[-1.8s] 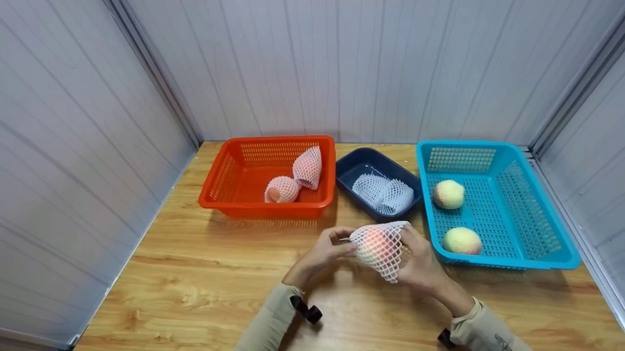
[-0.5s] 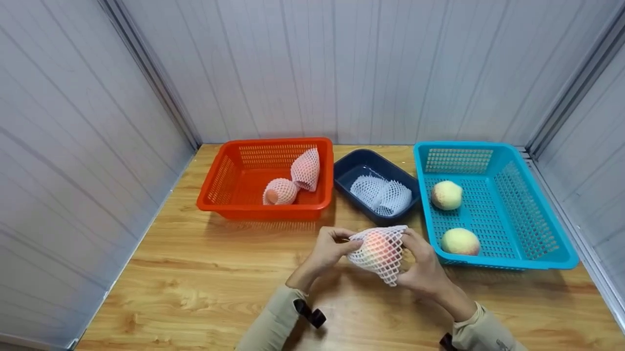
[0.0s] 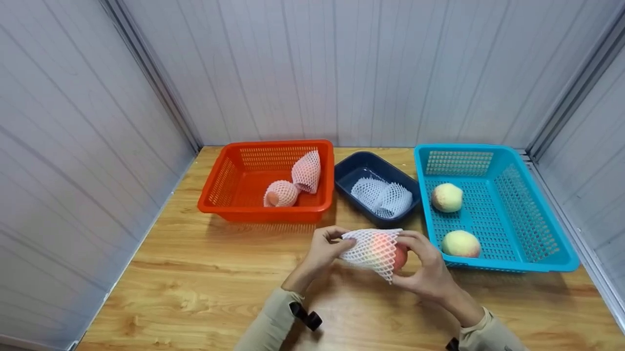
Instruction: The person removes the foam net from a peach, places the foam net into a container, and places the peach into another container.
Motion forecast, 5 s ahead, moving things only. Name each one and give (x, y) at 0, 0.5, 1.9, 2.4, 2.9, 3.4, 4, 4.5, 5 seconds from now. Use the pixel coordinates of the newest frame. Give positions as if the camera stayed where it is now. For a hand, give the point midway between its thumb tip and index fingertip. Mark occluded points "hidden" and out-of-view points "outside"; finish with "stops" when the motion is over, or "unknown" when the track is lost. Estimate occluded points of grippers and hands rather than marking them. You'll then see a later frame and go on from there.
red and yellow peach: (388, 253) (399, 254) (424, 252) (421, 251) stops
white foam net: (372, 251) (364, 247) (373, 187) (380, 170) (383, 180) (382, 188) (386, 192) stops
left hand: (350, 237) (342, 234) (348, 191) (359, 179) (368, 185) (368, 200) (389, 206) stops
right hand: (386, 257) (397, 258) (423, 257) (422, 256) stops

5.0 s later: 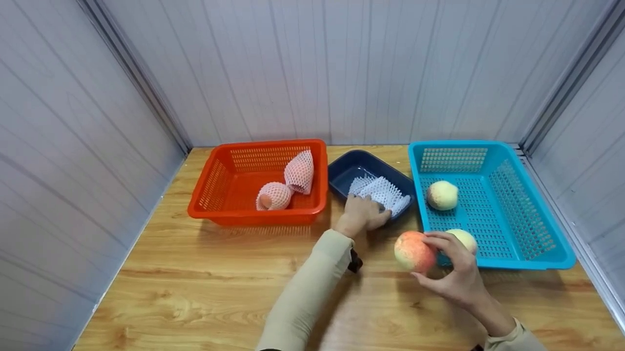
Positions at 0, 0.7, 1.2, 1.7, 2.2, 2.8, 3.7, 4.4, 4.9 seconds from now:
red and yellow peach: (415, 252) (415, 251) (417, 251) (429, 243) (452, 219) (461, 201) (444, 208) (440, 212) (440, 216)
left hand: (384, 209) (379, 211) (383, 203) (388, 209) (408, 228) (436, 255) (439, 257) stops
right hand: (414, 256) (415, 254) (417, 254) (430, 247) (452, 222) (458, 201) (439, 205) (435, 209) (436, 211)

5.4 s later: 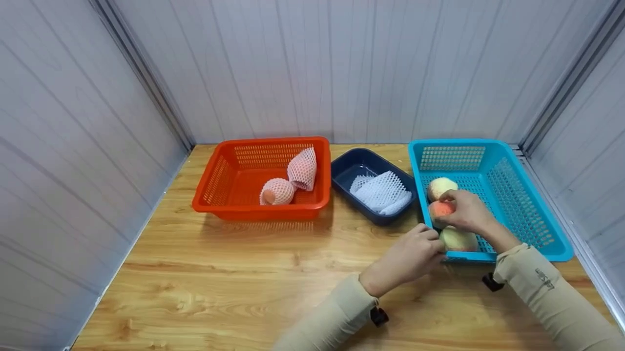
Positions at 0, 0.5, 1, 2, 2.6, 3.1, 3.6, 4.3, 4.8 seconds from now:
left hand: (440, 254) (441, 253) (432, 250) (312, 214) (282, 173) (277, 178) (279, 182) stops
right hand: (436, 208) (443, 201) (445, 213) (420, 237) (413, 253) (410, 258) stops

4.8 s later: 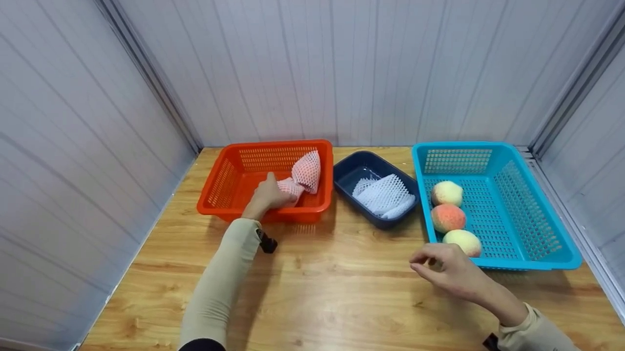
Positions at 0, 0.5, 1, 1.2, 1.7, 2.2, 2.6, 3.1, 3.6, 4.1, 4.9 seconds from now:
orange-pink peach: (286, 192) (288, 185) (304, 188) (311, 199) (334, 233) (350, 248) (357, 249) (367, 248) (370, 245) (377, 241) (376, 242)
white foam net: (290, 190) (292, 183) (311, 185) (321, 195) (345, 231) (360, 248) (367, 250) (376, 248) (378, 246) stops
left hand: (282, 185) (287, 184) (301, 188) (309, 197) (335, 232) (347, 247) (355, 248) (366, 246) (371, 245) (366, 238) (329, 235)
right hand: (407, 265) (404, 266) (405, 267) (403, 265) (396, 267) (391, 271) (389, 275) (392, 277) (389, 276) (389, 277) (408, 247)

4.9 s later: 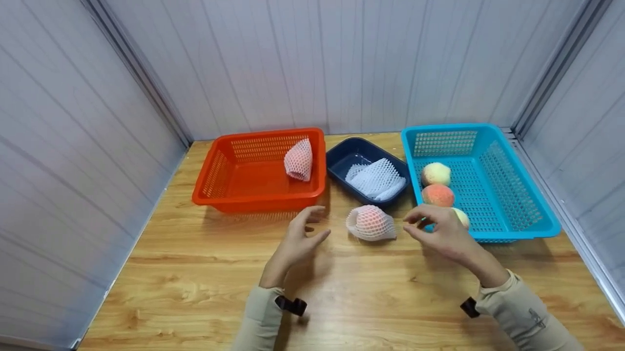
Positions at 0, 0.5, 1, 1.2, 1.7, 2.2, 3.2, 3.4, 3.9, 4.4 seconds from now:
orange-pink peach: (370, 222) (370, 222) (370, 222) (370, 222) (370, 219) (366, 221) (362, 228) (363, 230) (364, 231) (369, 236)
white foam net: (371, 223) (371, 223) (371, 223) (371, 223) (375, 221) (373, 222) (368, 228) (368, 231) (368, 233) (372, 238)
left hand: (325, 218) (318, 224) (334, 221) (347, 215) (371, 212) (368, 217) (358, 219) (357, 222) (359, 223) (364, 227)
right hand: (401, 225) (411, 216) (406, 216) (401, 217) (390, 224) (389, 224) (390, 230) (387, 233) (377, 234) (375, 238)

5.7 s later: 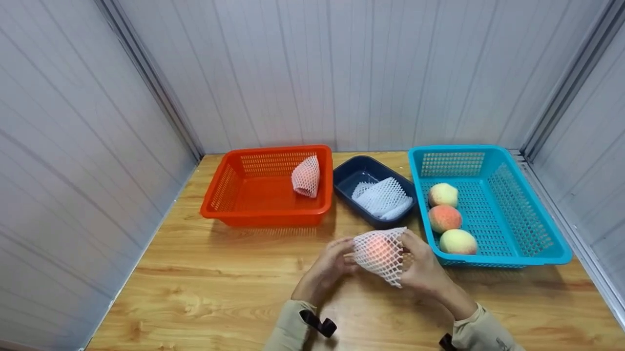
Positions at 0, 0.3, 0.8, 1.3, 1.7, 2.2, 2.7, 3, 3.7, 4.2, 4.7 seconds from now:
orange-pink peach: (376, 252) (375, 252) (379, 252) (391, 254) (400, 254) (410, 255) stops
white foam net: (381, 254) (378, 255) (376, 253) (371, 252) (365, 252) (363, 250) (364, 231) (365, 211) (378, 173) (382, 174) (384, 178)
left hand: (357, 241) (363, 241) (361, 241) (354, 241) (347, 241) (342, 239) (341, 226) (343, 213) (357, 182) (364, 180) (367, 185)
right hand: (384, 255) (380, 257) (384, 255) (387, 255) (394, 257) (408, 257) (413, 257) stops

